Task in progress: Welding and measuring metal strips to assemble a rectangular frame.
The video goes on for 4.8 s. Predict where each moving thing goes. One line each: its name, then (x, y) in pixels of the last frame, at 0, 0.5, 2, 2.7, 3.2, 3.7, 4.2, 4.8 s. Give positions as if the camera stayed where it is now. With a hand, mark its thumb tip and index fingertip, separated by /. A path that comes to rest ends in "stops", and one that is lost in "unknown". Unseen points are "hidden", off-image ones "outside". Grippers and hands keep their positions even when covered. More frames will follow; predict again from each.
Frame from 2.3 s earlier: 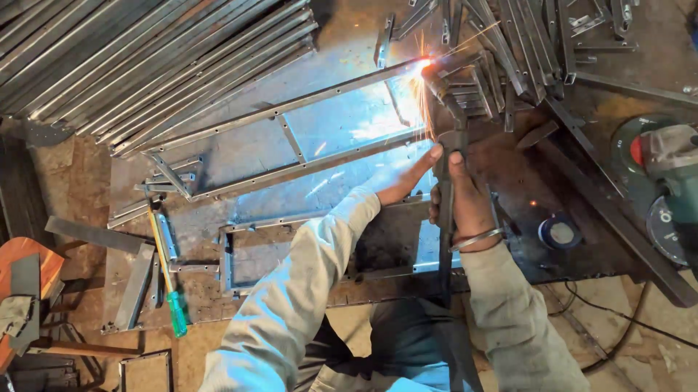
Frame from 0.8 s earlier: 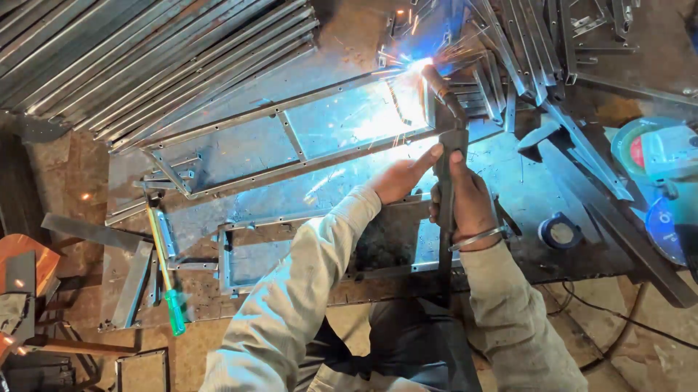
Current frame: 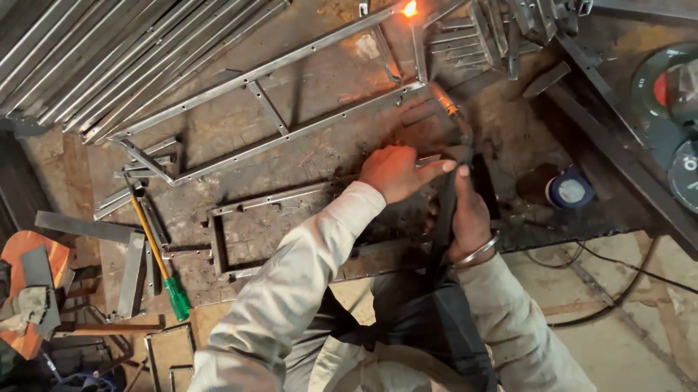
MIG welding torch: (458, 156) (450, 155) (450, 156) (453, 155) (452, 154) (453, 154) (458, 152) (445, 116)
left hand: (452, 167)/(406, 177) (445, 167)/(401, 179) (444, 168)/(399, 182) (445, 166)/(402, 176) (446, 168)/(401, 177) (446, 167)/(405, 176) (449, 167)/(408, 174) (209, 193)/(229, 205)
right hand: (469, 166)/(440, 181) (461, 168)/(432, 187) (461, 168)/(432, 190) (462, 166)/(434, 184) (462, 166)/(433, 192) (461, 166)/(431, 188) (466, 165)/(436, 180) (483, 130)/(469, 146)

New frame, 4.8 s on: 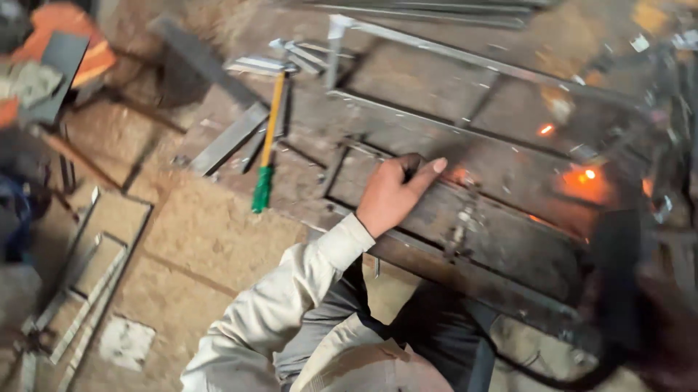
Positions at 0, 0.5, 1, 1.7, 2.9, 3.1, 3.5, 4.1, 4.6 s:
MIG welding torch: (616, 234) (336, 96) (328, 107) stops
left hand: (443, 165)/(423, 179) (326, 148)/(328, 119) (321, 144)/(330, 127) (318, 146)/(323, 124) (321, 144)/(326, 124) (320, 142)/(326, 120) (317, 143)/(323, 119) stops
right hand: (651, 265)/(617, 265) (345, 127)/(365, 116) (330, 134)/(353, 117) (327, 139)/(355, 115) (328, 134)/(352, 117) stops

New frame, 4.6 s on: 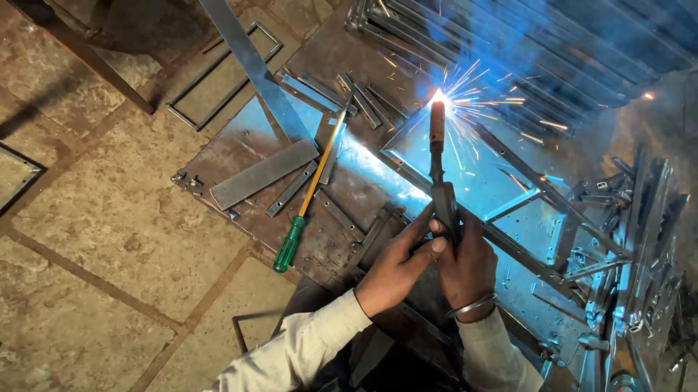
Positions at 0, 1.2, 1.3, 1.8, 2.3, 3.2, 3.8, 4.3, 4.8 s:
MIG welding torch: (442, 193) (414, 220) (413, 220) (412, 219) (409, 221) (407, 222) (410, 223) (466, 268) (476, 273)
left hand: (440, 245)/(434, 204) (420, 271)/(408, 238) (418, 269)/(404, 233) (417, 266)/(398, 223) (417, 268)/(397, 224) (415, 268)/(398, 225) (419, 270)/(398, 228) (472, 324)/(454, 270) (478, 327)/(467, 275)
right hand: (434, 223)/(457, 209) (409, 247)/(422, 234) (409, 246)/(423, 235) (408, 244)/(425, 237) (405, 248)/(421, 240) (403, 248)/(416, 242) (406, 248)/(416, 236) (460, 292)/(453, 283) (468, 291)/(454, 284)

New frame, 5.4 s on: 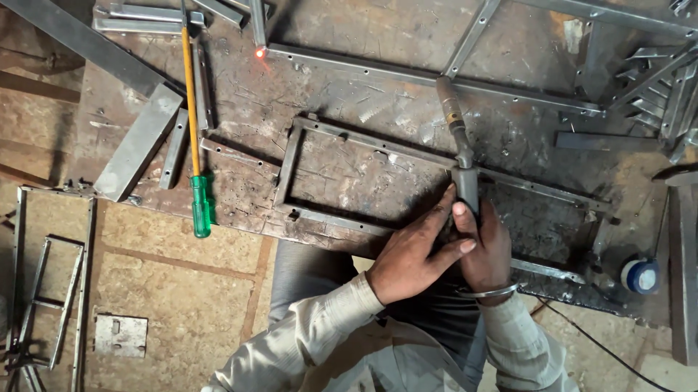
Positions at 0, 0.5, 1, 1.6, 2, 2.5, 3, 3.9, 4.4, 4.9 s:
MIG welding torch: (466, 177) (468, 178) (470, 178) (471, 178) (471, 178) (487, 176) (506, 150) stops
left hand: (470, 245)/(448, 184) (470, 248)/(451, 188) (473, 247)/(453, 185) (475, 250)/(455, 186) (474, 250)/(456, 185) (487, 255)/(468, 187) (501, 243)/(484, 166) (494, 241)/(478, 166) stops
right hand: (458, 206)/(465, 207) (460, 207)/(462, 210) (462, 208)/(466, 213) (465, 207)/(466, 212) (464, 207)/(465, 207) (482, 205)/(474, 202) (496, 186)/(491, 177) (491, 185)/(483, 185) stops

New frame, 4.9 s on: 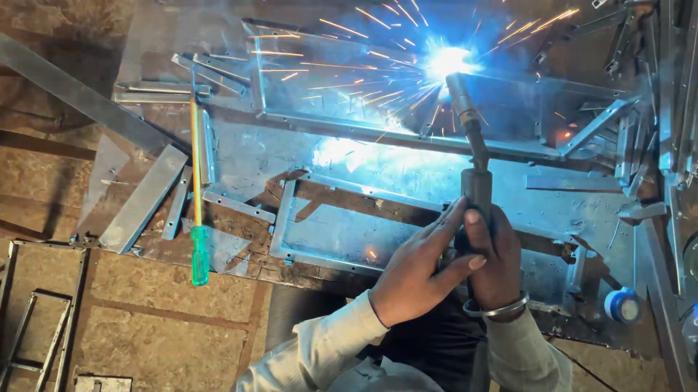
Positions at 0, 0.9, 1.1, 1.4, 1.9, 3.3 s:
MIG welding torch: (477, 180) (477, 180) (476, 180) (484, 181) (478, 179) (537, 391)
left hand: (478, 264)/(459, 196) (479, 263)/(459, 196) (478, 262)/(460, 196) (481, 265)/(463, 198) (479, 262)/(461, 198) (426, 277)/(415, 218)
right hand: (473, 214)/(466, 210) (474, 216)/(466, 211) (473, 214)/(466, 211) (479, 217)/(471, 202) (474, 213)/(467, 208) outside/(514, 388)

